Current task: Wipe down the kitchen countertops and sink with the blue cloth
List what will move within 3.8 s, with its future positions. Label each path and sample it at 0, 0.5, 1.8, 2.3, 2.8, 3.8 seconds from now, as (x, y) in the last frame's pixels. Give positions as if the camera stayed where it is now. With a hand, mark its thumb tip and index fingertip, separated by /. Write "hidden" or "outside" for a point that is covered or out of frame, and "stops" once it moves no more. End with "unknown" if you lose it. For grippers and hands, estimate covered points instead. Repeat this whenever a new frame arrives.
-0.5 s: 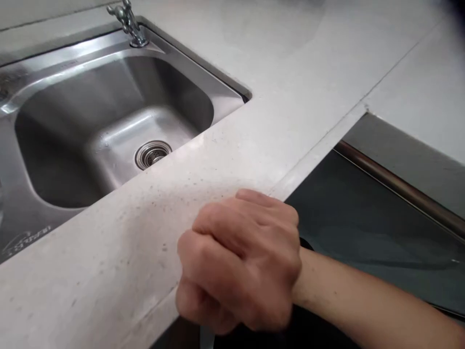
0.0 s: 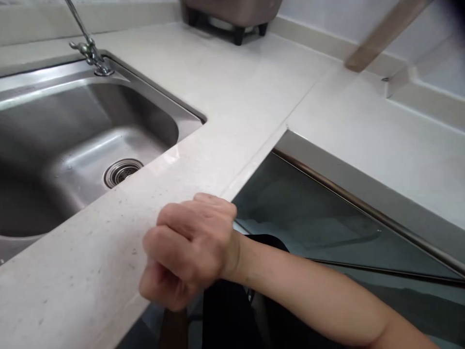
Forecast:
blue cloth: hidden (206, 252) (395, 288) (393, 288) (392, 287) hidden
right hand: (153, 246)/(162, 252) (279, 236)/(271, 216) (374, 282)/(392, 289) unknown

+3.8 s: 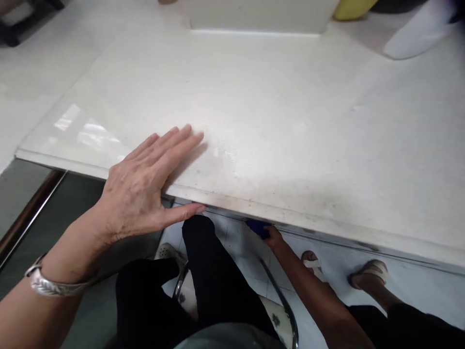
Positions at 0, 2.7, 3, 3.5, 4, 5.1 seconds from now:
blue cloth: hidden (271, 227) (288, 230) (328, 238) (418, 255) (363, 240)

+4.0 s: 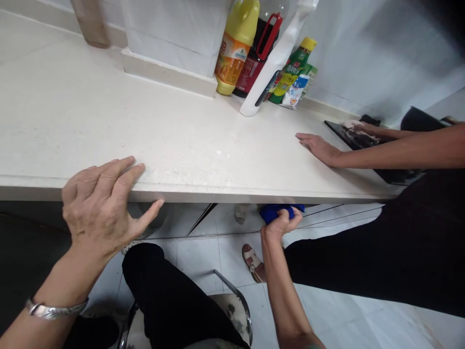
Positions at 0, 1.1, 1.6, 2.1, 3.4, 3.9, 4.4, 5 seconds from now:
blue cloth: (280, 211) (258, 210) (318, 210) hidden (206, 213) (246, 211) (214, 212) (154, 212)
left hand: (156, 201)/(141, 165) (149, 201)/(141, 168) (154, 202)/(144, 164) (152, 200)/(143, 168) (44, 335)/(55, 314) outside/(73, 319) (78, 331)/(96, 307) (67, 343)/(102, 310)
right hand: (280, 212)/(289, 209) (260, 216)/(259, 212) (316, 209)/(321, 208) unknown

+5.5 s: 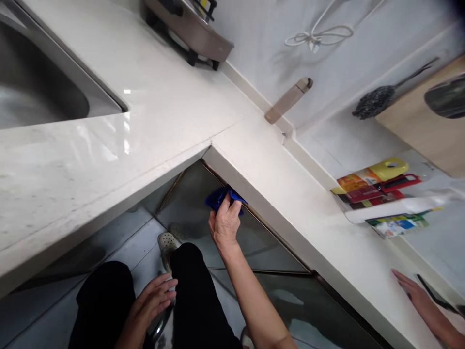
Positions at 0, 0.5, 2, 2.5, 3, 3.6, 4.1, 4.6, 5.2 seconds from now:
blue cloth: (224, 200) (200, 173) (269, 250) (287, 266) (220, 203) (181, 179) (149, 196) (116, 224) (172, 186)
left hand: (163, 281)/(170, 276) (140, 297)/(151, 287) unknown
right hand: (215, 211)/(228, 191) (185, 184)/(194, 168) (266, 259)/(274, 245) (275, 267)/(296, 261) (217, 213)/(224, 199) (182, 176)/(186, 162) (144, 203)/(142, 192) (123, 228)/(114, 210) (173, 185)/(178, 170)

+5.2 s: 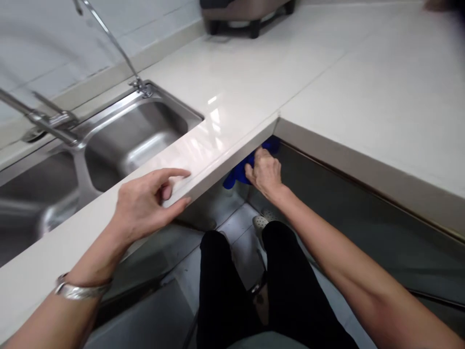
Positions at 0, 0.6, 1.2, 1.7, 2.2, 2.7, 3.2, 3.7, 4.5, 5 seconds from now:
blue cloth: (247, 166) (192, 219) (171, 241) (124, 285) (100, 303) (120, 296) (76, 330) (79, 320) (167, 244) (195, 220)
left hand: (181, 197)/(183, 180) (171, 272)/(176, 263) (143, 277)/(158, 261) (104, 315)/(111, 287) (61, 341)/(78, 315) (106, 290)/(108, 287) (47, 327)/(53, 327) (51, 310)/(63, 306) (151, 233)/(146, 234) (174, 211)/(175, 205)
right hand: (247, 165)/(251, 150) (191, 224)/(191, 203) (158, 260)/(160, 238) (116, 306)/(104, 293) (81, 332)/(84, 314) (146, 317)/(122, 299) (222, 292)/(215, 286) (238, 277)/(231, 272) (251, 265)/(243, 262) (261, 259)/(251, 258)

